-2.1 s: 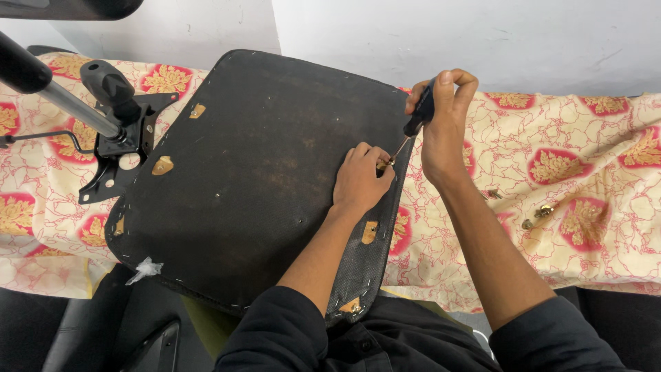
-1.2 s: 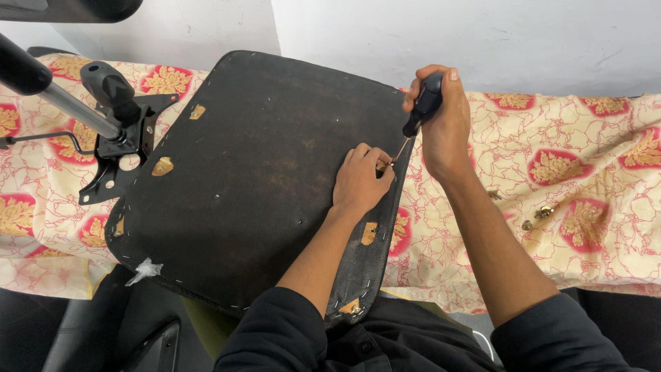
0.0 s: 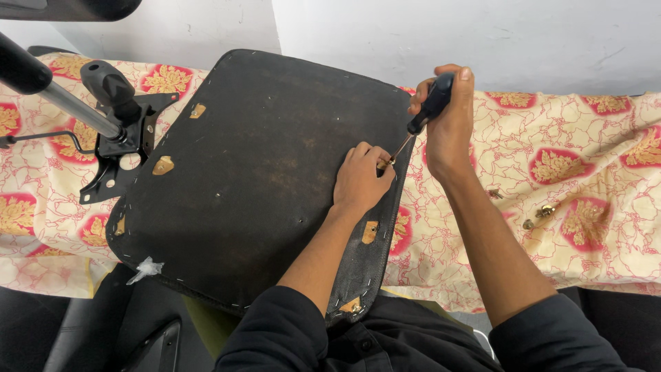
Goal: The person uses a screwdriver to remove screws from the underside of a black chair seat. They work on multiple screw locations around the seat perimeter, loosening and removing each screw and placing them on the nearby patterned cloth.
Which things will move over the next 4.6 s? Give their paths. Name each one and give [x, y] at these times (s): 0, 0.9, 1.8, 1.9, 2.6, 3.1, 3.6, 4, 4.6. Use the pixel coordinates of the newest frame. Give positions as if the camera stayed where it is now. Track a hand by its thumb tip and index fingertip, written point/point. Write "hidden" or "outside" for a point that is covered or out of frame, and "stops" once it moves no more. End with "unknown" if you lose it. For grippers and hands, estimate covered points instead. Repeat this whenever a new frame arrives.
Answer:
right hand: [472, 70]/[437, 73] [456, 69]/[429, 78] [448, 68]/[442, 74] [453, 68]/[436, 71] [461, 70]/[433, 66] [454, 68]/[434, 68] [434, 71]/[426, 79] [456, 65]/[429, 73] [460, 66]/[429, 74]

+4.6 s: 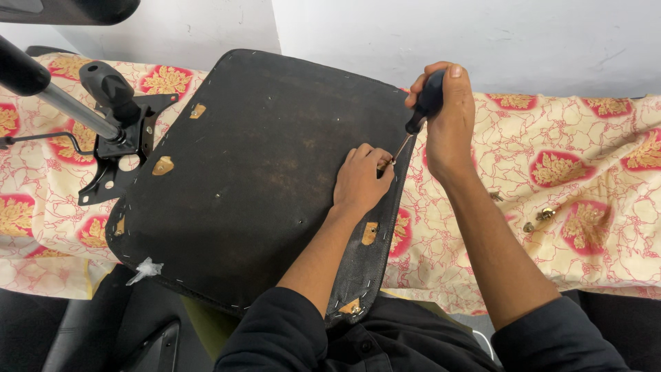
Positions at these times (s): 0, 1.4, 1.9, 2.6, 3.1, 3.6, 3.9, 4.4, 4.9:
right hand: [460, 67]/[429, 75] [464, 69]/[422, 80] [466, 70]/[431, 79] [479, 75]/[450, 72] [450, 80]/[429, 87] [453, 86]/[422, 88] [440, 88]/[436, 91] [444, 87]/[446, 86] [437, 94]/[419, 100]

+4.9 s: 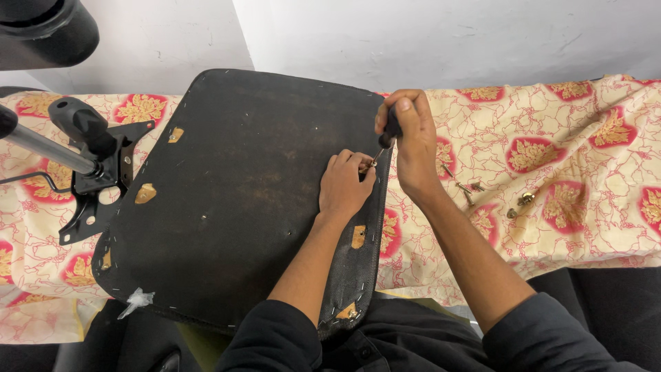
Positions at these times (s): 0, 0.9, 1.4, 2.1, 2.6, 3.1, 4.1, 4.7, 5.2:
black-handled screwdriver: [389, 132] [364, 178] [366, 180] [373, 180] [376, 182] [377, 180] [395, 131] stops
left hand: [373, 170]/[368, 164] [347, 166]/[332, 174] [356, 171]/[333, 173] [365, 174]/[342, 172] [367, 175]/[347, 176] [369, 176]/[352, 176] [376, 172]/[373, 163] [373, 164]/[370, 160] [372, 165]/[368, 160]
right hand: [405, 97]/[389, 104] [334, 217]/[317, 200] [335, 215]/[333, 207] [332, 207]/[332, 200] [331, 204]/[329, 199] [333, 207]/[333, 201] [377, 103]/[393, 108] [372, 107]/[387, 113] [377, 96]/[392, 102]

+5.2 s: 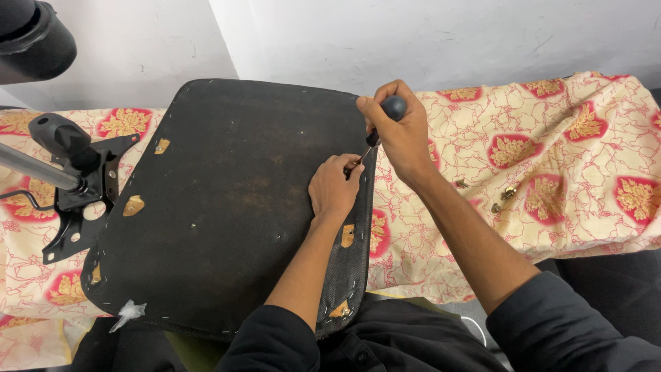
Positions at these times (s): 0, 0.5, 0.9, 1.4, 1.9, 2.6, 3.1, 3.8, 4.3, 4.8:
right hand: [362, 100]/[377, 105] [388, 86]/[383, 96] [388, 93]/[375, 88] [408, 83]/[375, 89] [399, 87]/[373, 94] [375, 104]/[374, 103] [377, 106]/[378, 98] [373, 108]/[378, 103] [378, 105]/[382, 101] [377, 105]/[379, 97]

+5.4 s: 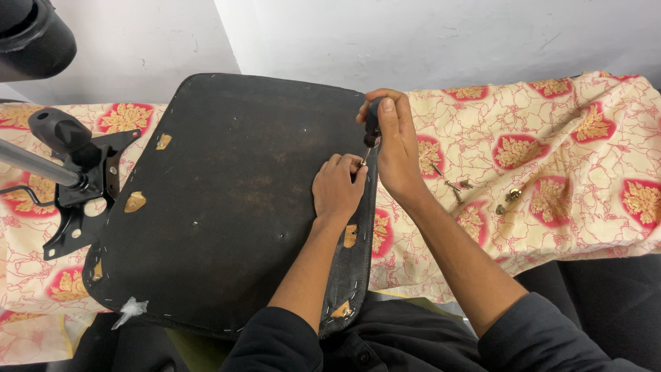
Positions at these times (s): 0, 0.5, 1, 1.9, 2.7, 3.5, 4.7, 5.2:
right hand: [390, 105]/[372, 102] [392, 100]/[376, 101] [385, 101]/[376, 101] [385, 100]/[390, 93] [398, 99]/[376, 106] [395, 101]/[384, 100] [387, 102]/[389, 95] [390, 102]/[385, 94]

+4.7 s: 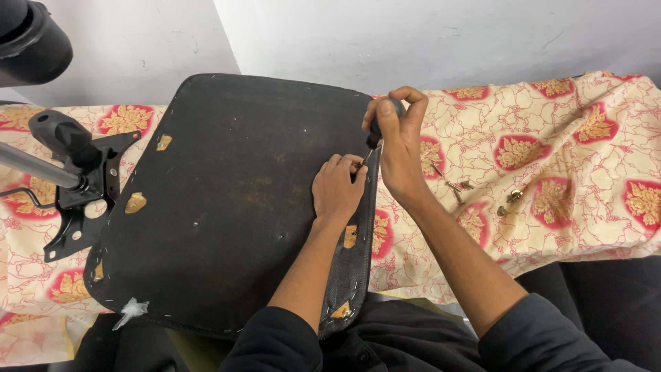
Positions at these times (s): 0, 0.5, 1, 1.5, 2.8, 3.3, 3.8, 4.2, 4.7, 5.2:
right hand: [387, 102]/[389, 95] [390, 102]/[385, 94] [383, 106]/[379, 99] [383, 103]/[388, 99] [393, 100]/[372, 103] [388, 102]/[376, 108] [387, 102]/[391, 98] [404, 99]/[382, 101] [402, 98]/[379, 100] [393, 102]/[372, 102]

